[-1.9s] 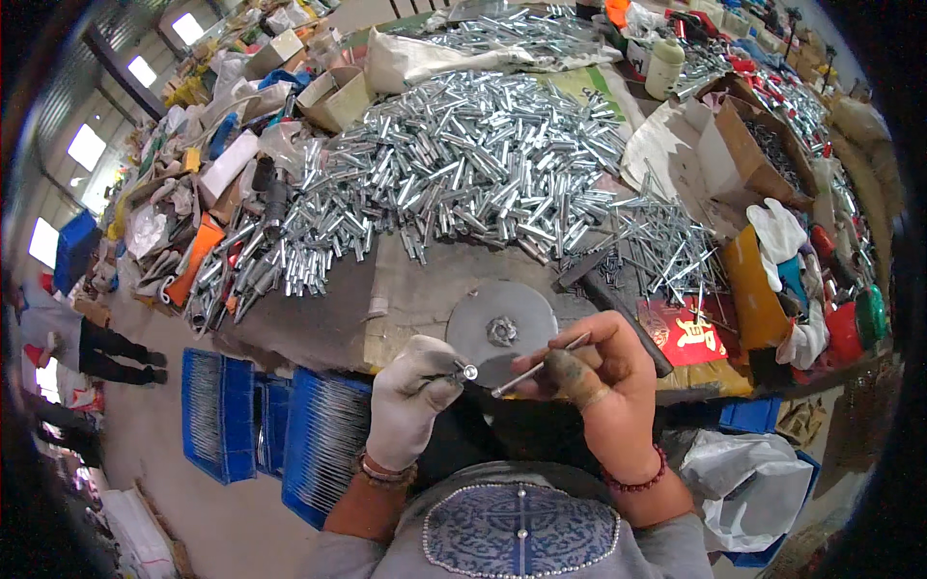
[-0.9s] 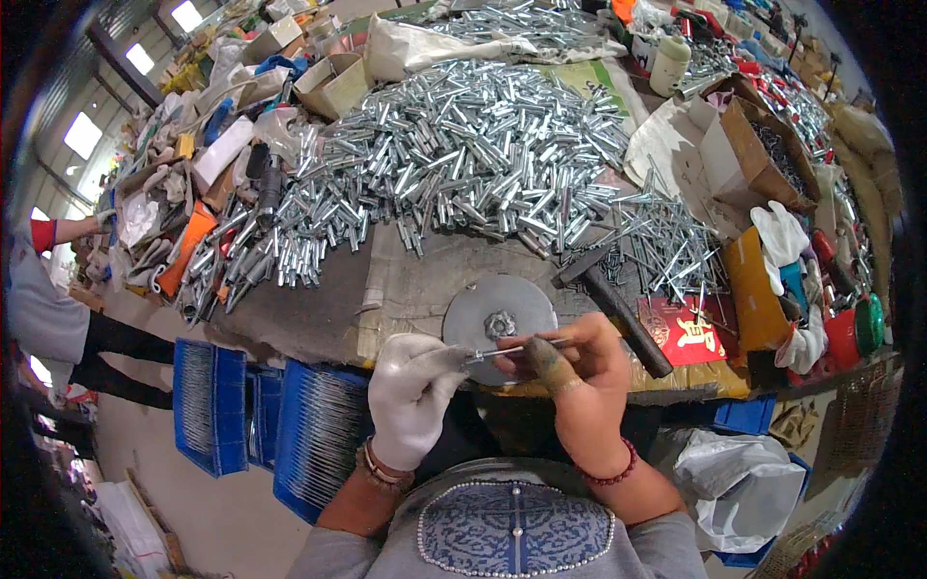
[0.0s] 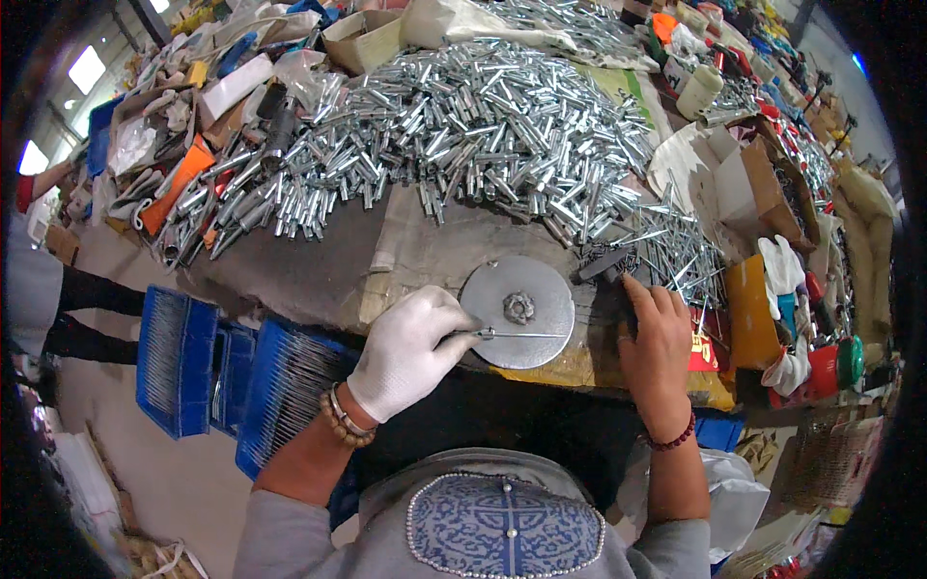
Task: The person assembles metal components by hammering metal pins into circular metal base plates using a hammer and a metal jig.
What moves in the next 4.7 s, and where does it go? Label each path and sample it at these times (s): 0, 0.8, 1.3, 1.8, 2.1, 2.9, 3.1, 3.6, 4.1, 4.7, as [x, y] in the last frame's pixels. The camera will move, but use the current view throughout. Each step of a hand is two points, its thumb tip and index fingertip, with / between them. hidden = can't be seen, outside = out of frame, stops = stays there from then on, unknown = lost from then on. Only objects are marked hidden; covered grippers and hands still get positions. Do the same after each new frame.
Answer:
black hammer: [624, 275] [551, 310] [560, 308] stops
silver metal socket tube: [484, 333] [486, 333] [488, 342] [479, 349] [395, 337] [307, 368] hidden hidden hidden hidden
thin steel rod: [524, 336] [522, 330] [507, 370] [488, 398] [418, 397] hidden hidden hidden hidden hidden
silver metal socket tube: hidden hidden hidden hidden hidden hidden hidden hidden [362, 210] [526, 306]
left hand: [469, 340]/[467, 328] [474, 341]/[470, 331] [472, 335]/[477, 317] [478, 375]/[458, 330] [406, 365]/[381, 328] [310, 362]/[293, 364] [290, 355]/[275, 357] [374, 212]/[354, 194] [352, 223]/[340, 197] [525, 326]/[527, 303]
right hand: [635, 329]/[628, 280] [575, 357]/[551, 297] [527, 408]/[528, 376] [495, 436]/[489, 405] [572, 368]/[567, 333] [593, 340]/[596, 313] [592, 333]/[586, 307] [559, 358]/[555, 338] [553, 369]/[553, 340] [657, 254]/[652, 243]

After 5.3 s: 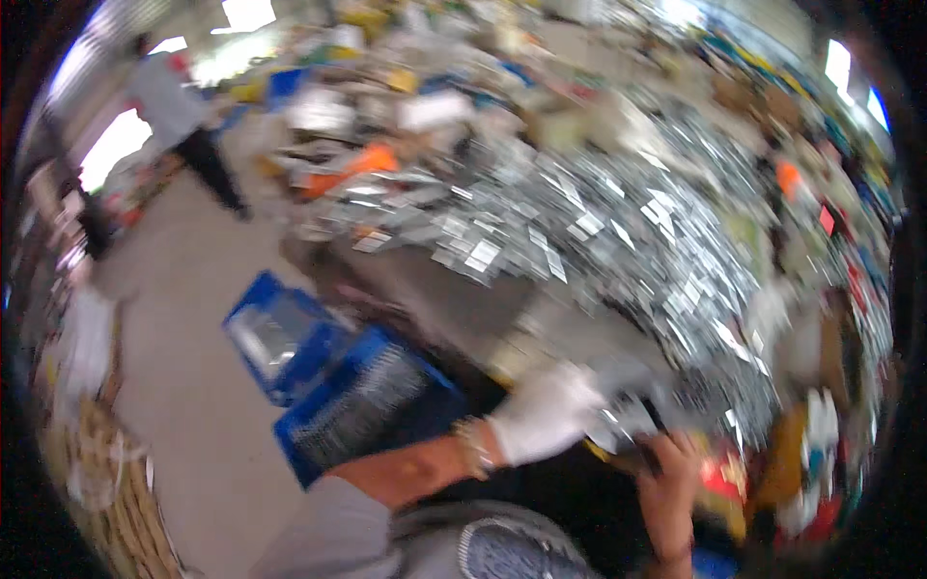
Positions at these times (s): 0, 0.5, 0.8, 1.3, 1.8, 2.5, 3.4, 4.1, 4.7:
silver metal socket tube: [607, 412] [591, 421] [594, 422] [592, 422] [591, 423] [596, 424] hidden hidden [597, 422]
left hand: [594, 417]/[585, 414] [582, 426]/[583, 414] [582, 425]/[582, 411] [578, 424]/[582, 411] [576, 424]/[583, 415] [582, 423]/[586, 414] [602, 420]/[601, 418] [604, 420]/[603, 417] [583, 423]/[588, 415]
right hand: [636, 465]/[643, 444] [623, 457]/[630, 437] [623, 454]/[628, 432] [626, 449]/[620, 429] [621, 444]/[620, 427] [676, 412]/[686, 401] [634, 444]/[643, 395] [660, 438]/[660, 394] [664, 467]/[673, 426]

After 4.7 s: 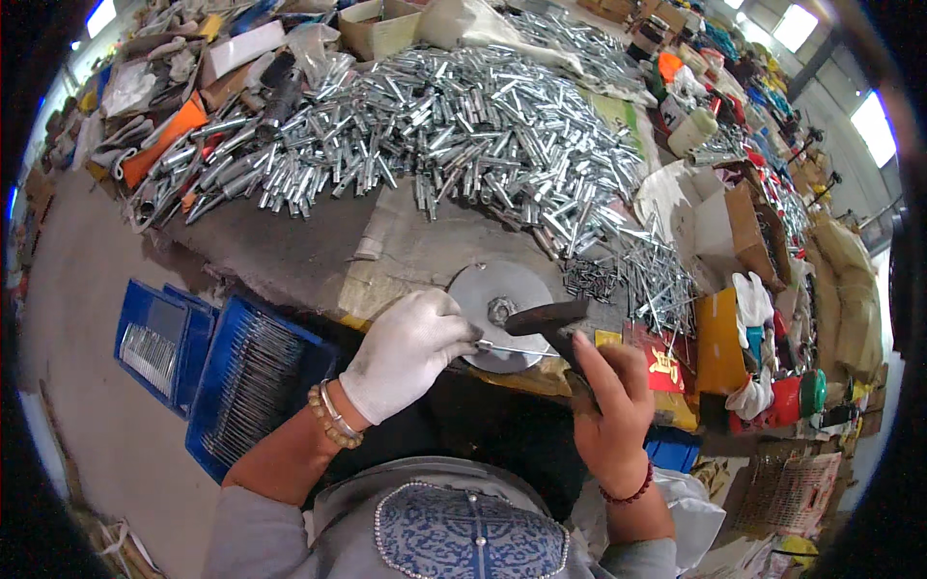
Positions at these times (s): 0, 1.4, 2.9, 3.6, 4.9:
black hammer: [558, 330] [539, 316] stops
silver metal socket tube: [481, 345] [450, 350] hidden hidden hidden
thin steel rod: [521, 352] [459, 404] hidden hidden hidden
silver metal socket tube: hidden hidden hidden [330, 214] [470, 345]
left hand: [465, 349]/[468, 338] [456, 379]/[433, 322] [364, 195]/[340, 167] [341, 182]/[335, 156] [454, 351]/[455, 336]
right hand: [580, 381]/[574, 335] [468, 442]/[462, 410] [526, 385]/[525, 362] [630, 339]/[646, 307] [532, 378]/[529, 348]

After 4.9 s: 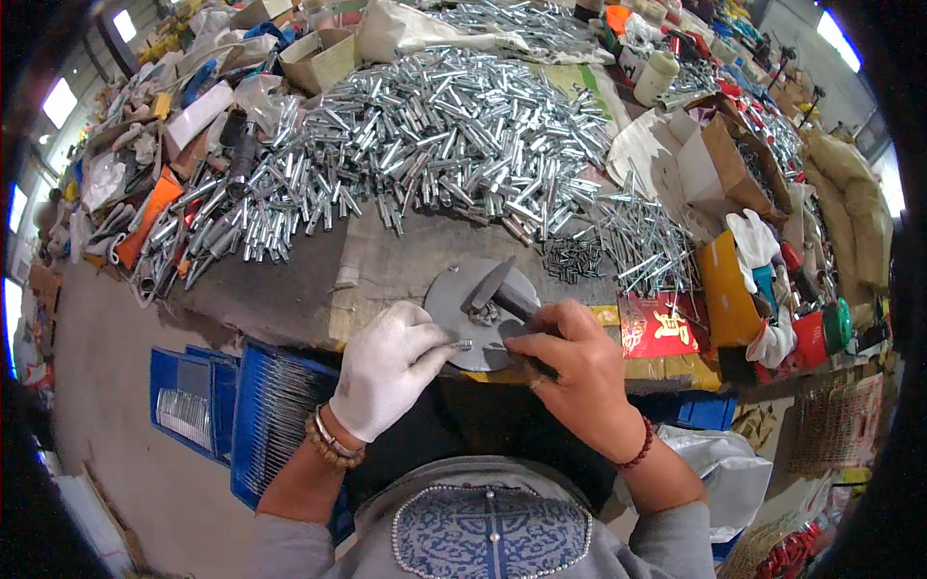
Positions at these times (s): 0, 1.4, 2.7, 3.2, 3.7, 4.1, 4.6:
black hammer: [517, 303] [517, 303] [517, 303] [517, 303] [526, 305] [502, 349] [515, 333]
thin steel rod: [497, 346] [504, 347] hidden hidden [507, 345] [537, 344] [494, 344]
right hand: [530, 367]/[517, 339] [564, 319]/[559, 298] [490, 358]/[473, 291] [491, 356]/[459, 310] [557, 350]/[541, 286] [553, 391]/[511, 350] [550, 383]/[519, 326]

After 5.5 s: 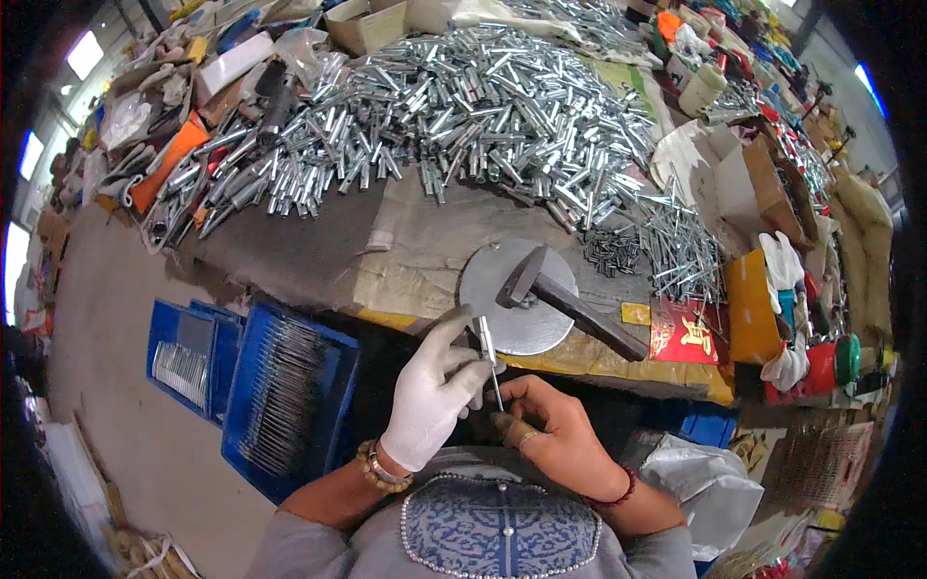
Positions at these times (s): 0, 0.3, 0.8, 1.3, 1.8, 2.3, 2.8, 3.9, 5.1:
silver metal socket tube: [485, 339] [417, 316] hidden hidden hidden hidden hidden hidden hidden
thin steel rod: [497, 391] [437, 385] hidden hidden hidden hidden hidden hidden hidden
silver metal socket tube: hidden hidden hidden hidden hidden [338, 176] [494, 327] [498, 333] [503, 333]
left hand: [483, 365]/[467, 318] [424, 345]/[400, 303] [284, 377]/[271, 375] [233, 343]/[229, 343] [347, 192]/[346, 164] [350, 203]/[345, 168] [488, 336]/[485, 322] stops
right hand: [496, 427]/[498, 398] [558, 389]/[559, 336] [580, 340]/[580, 308] [566, 361]/[558, 333] [545, 376]/[537, 347] [650, 319]/[657, 295] [648, 299]/[635, 282] [544, 352]/[527, 329] [540, 344]/[526, 320]

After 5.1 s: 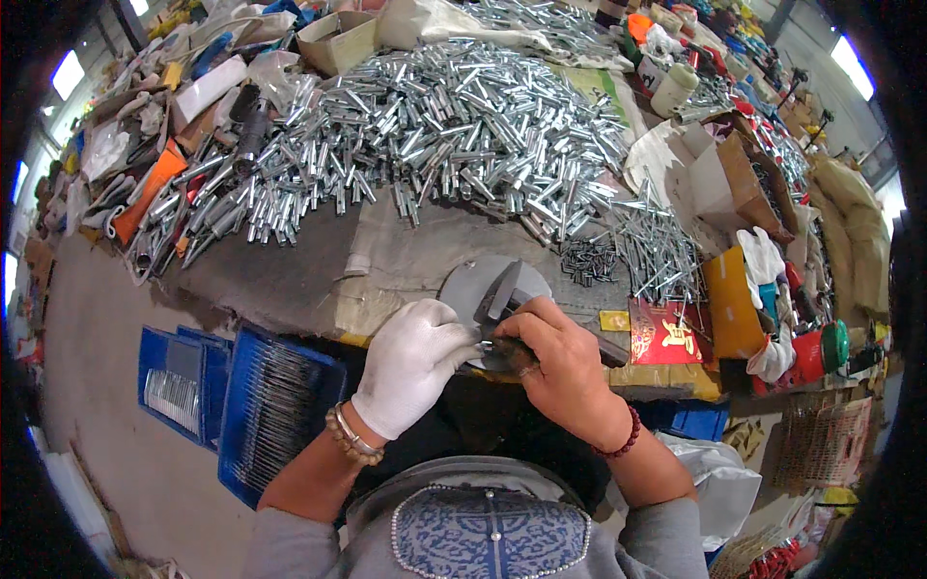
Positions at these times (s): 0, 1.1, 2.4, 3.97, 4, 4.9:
black hammer: [519, 300] [544, 318] [561, 353] [540, 318] stops
silver metal socket tube: [482, 346] [482, 345] [481, 347] [455, 349] [444, 347] hidden
thin steel rod: hidden [522, 345] [498, 349] [472, 401] [465, 400] hidden
left hand: [467, 354]/[468, 336] [465, 355]/[469, 337] [458, 356]/[464, 341] [457, 378]/[431, 328] [452, 373]/[422, 320] [266, 392]/[251, 395]
right hand: [520, 354]/[504, 332] [565, 357]/[562, 299] [580, 391]/[581, 338] [484, 438]/[475, 396] [485, 437]/[474, 391] [566, 351]/[564, 311]

